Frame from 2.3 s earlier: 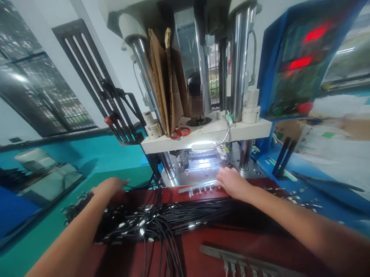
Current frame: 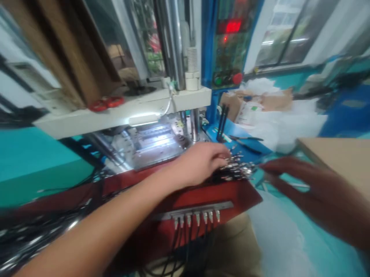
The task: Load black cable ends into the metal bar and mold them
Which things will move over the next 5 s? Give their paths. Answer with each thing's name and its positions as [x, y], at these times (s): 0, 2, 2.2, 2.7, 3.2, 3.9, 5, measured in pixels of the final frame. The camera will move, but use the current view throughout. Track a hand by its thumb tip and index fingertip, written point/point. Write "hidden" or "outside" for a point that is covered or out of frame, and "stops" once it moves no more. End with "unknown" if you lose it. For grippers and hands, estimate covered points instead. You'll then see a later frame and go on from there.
dark metal bar: [194, 211] [152, 135] [154, 136] [151, 136] [148, 136] [149, 137] hidden
bunch of black cables with metal plugs: [191, 240] [154, 155] [150, 154] [153, 155] [152, 153] [152, 156] [150, 157]
left hand: [222, 163]/[229, 163] [133, 148]/[132, 146] [128, 175]/[128, 179] [134, 175]/[136, 181] [133, 170]/[134, 177] [138, 172]/[140, 177] [136, 145]/[146, 136]
right hand: [270, 179]/[260, 168] [167, 126]/[170, 125] [162, 133]/[165, 131] [163, 135]/[163, 131] [159, 134]/[161, 134] [160, 134]/[164, 134] [150, 137]/[152, 139]

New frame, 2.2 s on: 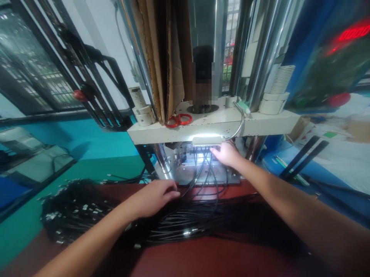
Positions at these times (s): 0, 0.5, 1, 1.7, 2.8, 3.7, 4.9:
left hand: [179, 191]/[177, 194] [183, 191]/[183, 197] [184, 186]/[183, 193] [187, 189]/[188, 195] [186, 156]/[195, 149] [189, 155]/[196, 150] [200, 151]/[205, 149]
right hand: [212, 149]/[214, 147] [212, 152]/[211, 147] [209, 150]/[210, 149] [209, 150]/[213, 150] [203, 153]/[203, 155] [202, 160]/[198, 159] [221, 148]/[219, 152]

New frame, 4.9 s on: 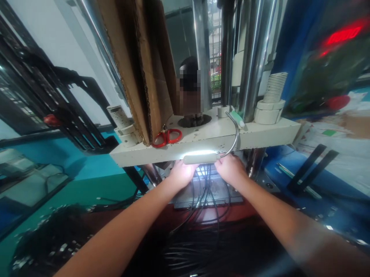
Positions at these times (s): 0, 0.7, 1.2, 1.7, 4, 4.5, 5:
right hand: [219, 160]/[217, 164] [212, 171]/[211, 166] [208, 170]/[209, 175] [208, 169]/[210, 176] [217, 167]/[215, 163] [214, 164]/[216, 164] [215, 162]/[215, 159]

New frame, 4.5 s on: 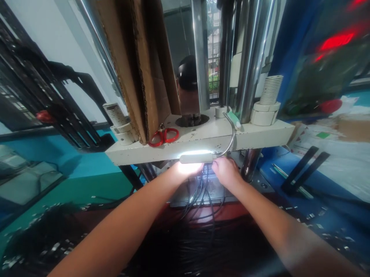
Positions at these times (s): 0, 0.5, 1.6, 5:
dark metal bar: hidden hidden [191, 163] [200, 162]
right hand: [211, 164]/[213, 164] [212, 162]/[212, 159] [203, 165]/[205, 166] [204, 165]/[203, 160]

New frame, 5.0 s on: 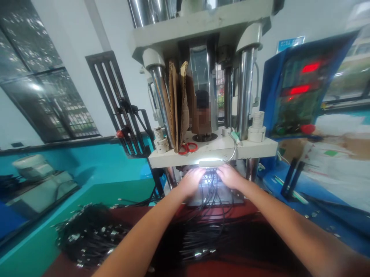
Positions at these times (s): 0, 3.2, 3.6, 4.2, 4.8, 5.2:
bunch of black cables with metal plugs: [211, 194] [211, 199] [211, 199] [216, 199] [203, 204] [201, 201]

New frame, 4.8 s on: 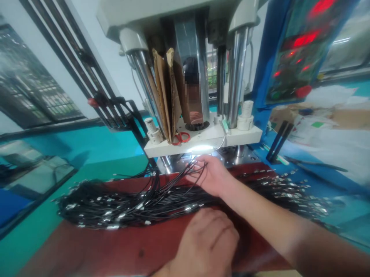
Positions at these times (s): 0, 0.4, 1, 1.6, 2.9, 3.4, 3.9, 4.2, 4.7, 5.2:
bunch of black cables with metal plugs: [192, 169] [190, 167] [188, 162] stops
left hand: [224, 229]/[238, 226] [190, 185]/[201, 182] [186, 178]/[193, 178] [190, 185]/[194, 183] [187, 203]/[192, 185] [186, 190]/[189, 187] [188, 194]/[190, 191] [187, 193]/[187, 193] stops
right hand: [196, 159]/[200, 161] [194, 158]/[195, 161] [222, 196]/[207, 189] [216, 178]/[211, 178] [207, 184]/[205, 186] [206, 197]/[206, 192] [210, 185]/[208, 185] [208, 188]/[208, 191] stops

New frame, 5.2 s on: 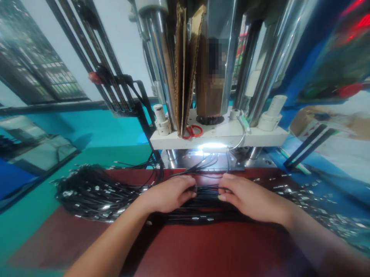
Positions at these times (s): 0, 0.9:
right hand: [222, 194]/[220, 196] [222, 186]/[218, 188]

